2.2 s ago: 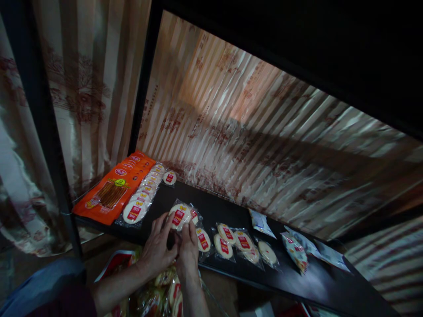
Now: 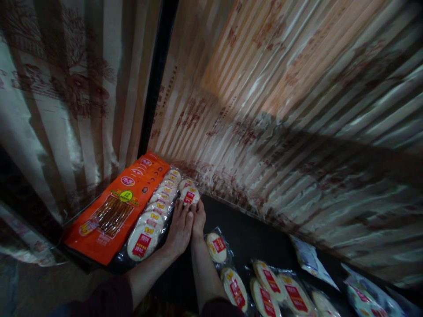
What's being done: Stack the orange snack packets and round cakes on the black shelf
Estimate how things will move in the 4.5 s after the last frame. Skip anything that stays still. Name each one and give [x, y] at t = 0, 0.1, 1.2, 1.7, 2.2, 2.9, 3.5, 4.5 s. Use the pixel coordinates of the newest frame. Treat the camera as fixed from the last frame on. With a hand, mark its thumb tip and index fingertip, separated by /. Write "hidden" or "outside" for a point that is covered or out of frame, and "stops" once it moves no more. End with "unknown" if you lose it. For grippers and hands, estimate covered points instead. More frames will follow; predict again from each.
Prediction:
round white rice cake in clear wrapper with red label: [217, 247] [217, 247] [217, 247] [217, 247] [217, 247] [214, 242] [193, 253] [183, 303]
left hand: [190, 213]/[189, 203] [190, 212]/[189, 203] [188, 207]/[189, 201] [187, 206]/[188, 200] [188, 210]/[188, 203] [201, 259]/[210, 242] [180, 279]/[191, 262] [157, 313]/[183, 306]
right hand: [194, 203]/[195, 197] [194, 202]/[195, 196] [192, 198]/[196, 195] [192, 198]/[193, 198] [196, 202]/[199, 197] [219, 241]/[217, 230] [196, 261]/[198, 240] outside/[202, 282]

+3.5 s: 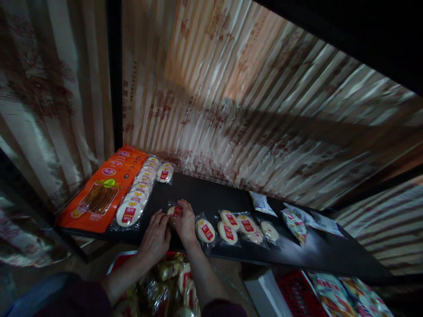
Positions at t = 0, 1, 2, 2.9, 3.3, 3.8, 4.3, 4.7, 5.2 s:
round white rice cake in clear wrapper with red label: [175, 214] [169, 247] [165, 246] [173, 241] [177, 238] [182, 229] [168, 225] [163, 223] [174, 221]
left hand: [165, 229]/[172, 218] [149, 249]/[167, 241] [145, 247]/[159, 231] [161, 236]/[165, 221] [168, 229]/[166, 215] [175, 224]/[178, 221] [162, 216]/[170, 212] [154, 209]/[164, 210] [163, 208]/[178, 210]
right hand: [176, 217]/[177, 203] [179, 246]/[181, 227] [172, 246]/[180, 228] [174, 252]/[189, 241] [178, 249]/[181, 245] [181, 241]/[189, 227] [163, 245]/[172, 226] [163, 241]/[170, 227] [165, 237]/[180, 222]

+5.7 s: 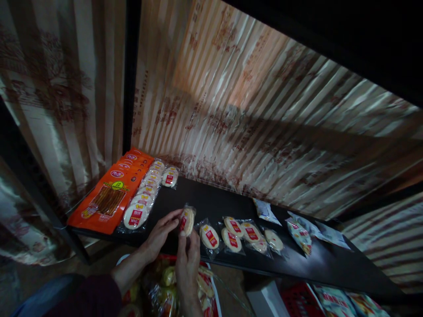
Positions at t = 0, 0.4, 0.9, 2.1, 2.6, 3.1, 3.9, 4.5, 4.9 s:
round white rice cake in clear wrapper with red label: [187, 221] [186, 210] [181, 199] [173, 186] [171, 183] [170, 182] [168, 185] stops
left hand: [180, 220]/[184, 212] [175, 213]/[180, 208] [171, 202]/[174, 198] [173, 197]/[177, 190] [173, 195]/[175, 191] [172, 194]/[173, 189] [172, 196]/[174, 192] [183, 217]/[188, 211] [196, 259]/[201, 245]
right hand: [185, 234]/[184, 226] [187, 218]/[191, 211] [182, 204]/[187, 200] [176, 192]/[180, 185] [175, 190]/[178, 184] [174, 190]/[176, 185] [176, 195]/[176, 188] [189, 217]/[185, 208] [213, 239]/[210, 229]

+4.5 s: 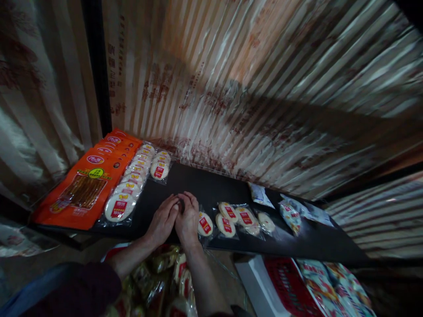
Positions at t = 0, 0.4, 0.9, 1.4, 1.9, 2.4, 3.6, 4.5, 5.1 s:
round white rice cake in clear wrapper with red label: [204, 224] [199, 221] [191, 228] [188, 235] [188, 244] [174, 255] [180, 266] [192, 246] [187, 226]
left hand: [175, 206]/[180, 199] [189, 249]/[195, 233] [180, 270]/[189, 251] [178, 276]/[183, 252] [175, 280]/[179, 254] [168, 285]/[173, 268] [173, 285]/[182, 278] [176, 269]/[185, 251] [167, 250]/[178, 230]
right hand: [182, 205]/[177, 196] [207, 227]/[204, 216] [201, 243]/[196, 234] [193, 246]/[199, 228] [189, 261]/[198, 240] [176, 295]/[176, 267] outside/[193, 285] unknown

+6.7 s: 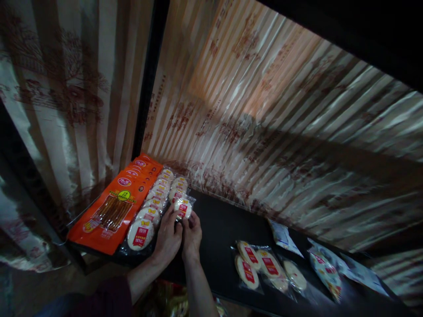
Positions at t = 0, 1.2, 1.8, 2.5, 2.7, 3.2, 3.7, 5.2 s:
left hand: [179, 224]/[183, 211] [180, 216]/[181, 208] [179, 216]/[179, 207] [178, 217]/[179, 207] [182, 221]/[184, 211] [190, 250]/[195, 244] outside/[195, 294] outside
right hand: [186, 217]/[190, 211] [184, 214]/[187, 206] [181, 214]/[184, 203] [182, 216]/[186, 204] [184, 221]/[188, 209] [194, 249]/[189, 234] [192, 310]/[188, 277] [257, 276]/[270, 267]

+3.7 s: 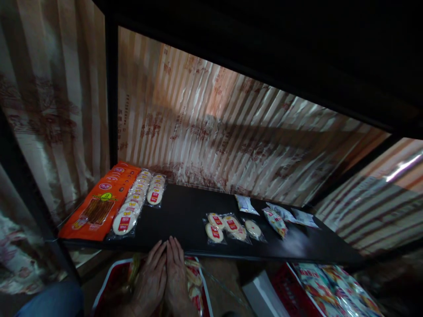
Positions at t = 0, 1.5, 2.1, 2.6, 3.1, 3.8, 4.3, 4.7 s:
round white rice cake in clear wrapper with red label: [216, 221] [216, 221] [211, 221] [205, 218] [196, 214] [169, 222] [163, 223] [151, 224]
left hand: [163, 269]/[171, 251] [192, 277]/[202, 266] [210, 245]/[211, 229] [200, 243]/[204, 227] [191, 235]/[195, 225] [166, 233]/[165, 223] [158, 232]/[162, 228] [141, 226]/[155, 222]
right hand: [171, 264]/[166, 243] [217, 230]/[226, 221] [219, 229]/[224, 223] [208, 229]/[212, 223] [203, 224]/[204, 217] [171, 232]/[179, 221] [153, 241]/[164, 222] [152, 248]/[156, 230]

